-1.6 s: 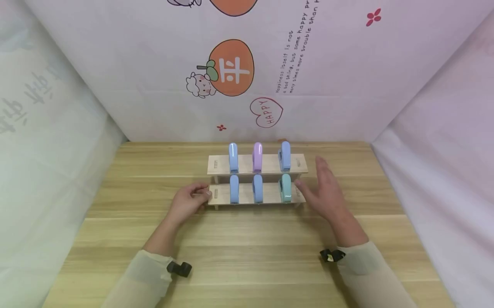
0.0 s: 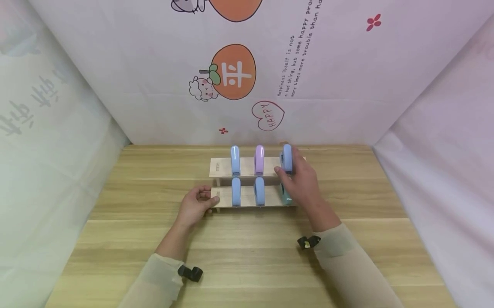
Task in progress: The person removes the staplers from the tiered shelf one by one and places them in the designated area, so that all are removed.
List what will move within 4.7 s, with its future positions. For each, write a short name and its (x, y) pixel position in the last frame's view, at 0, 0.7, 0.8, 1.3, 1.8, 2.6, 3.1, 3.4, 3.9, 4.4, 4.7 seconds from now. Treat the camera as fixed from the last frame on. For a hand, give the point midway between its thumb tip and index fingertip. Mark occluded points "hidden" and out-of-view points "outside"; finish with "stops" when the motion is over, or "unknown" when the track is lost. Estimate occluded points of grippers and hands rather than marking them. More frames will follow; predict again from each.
blue stapler: (287, 158) (286, 157) (286, 157) (286, 158) (293, 158) (306, 156) (314, 156) (317, 157) (321, 160) (323, 165) (321, 166)
right hand: (288, 155) (290, 154) (289, 153) (289, 154) (298, 155) (312, 154) (320, 154) (323, 154) (326, 158) (328, 162) (327, 164)

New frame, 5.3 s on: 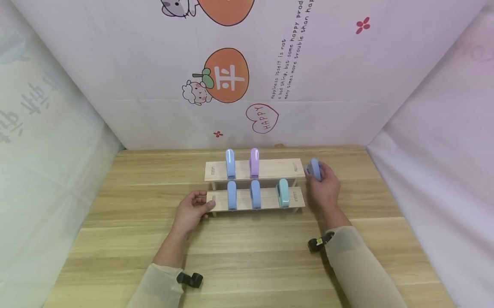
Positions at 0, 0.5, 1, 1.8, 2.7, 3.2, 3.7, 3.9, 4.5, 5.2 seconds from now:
right hand: (320, 168) (320, 169) (319, 171) (317, 172) (323, 169) (322, 160) (315, 157) (312, 156) (304, 155) (293, 155)

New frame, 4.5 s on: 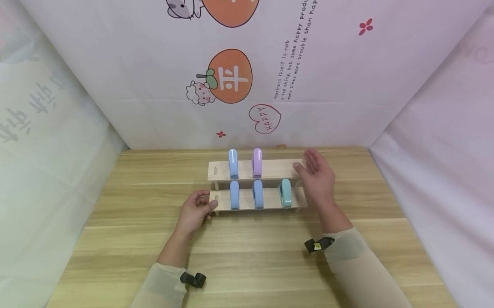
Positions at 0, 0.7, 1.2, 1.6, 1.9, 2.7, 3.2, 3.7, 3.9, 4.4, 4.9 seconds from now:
right hand: (307, 156) (296, 155) (289, 156) (278, 159) (272, 161) (260, 161) (260, 159) (259, 159) (259, 158) (261, 158) (265, 158)

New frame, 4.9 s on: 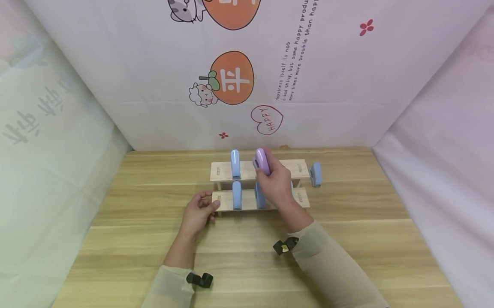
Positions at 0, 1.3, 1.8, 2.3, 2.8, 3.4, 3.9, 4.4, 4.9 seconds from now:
purple stapler: (262, 161) (278, 158) (284, 158) (294, 159) (301, 159) (308, 161) (314, 160) (319, 162) (323, 164)
right hand: (267, 158) (284, 155) (290, 155) (299, 157) (306, 157) (314, 159) (321, 159) (325, 159) (329, 161)

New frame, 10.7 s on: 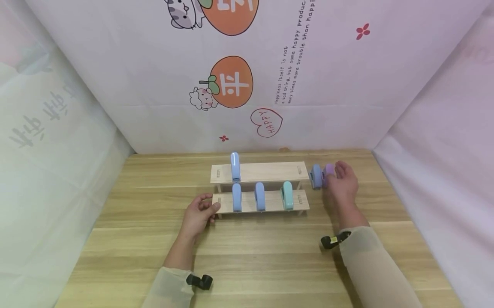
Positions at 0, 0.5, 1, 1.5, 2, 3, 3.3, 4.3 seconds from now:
right hand: (339, 168) (337, 164) (333, 160) (324, 159) (316, 157) (297, 158) (292, 156) (272, 160)

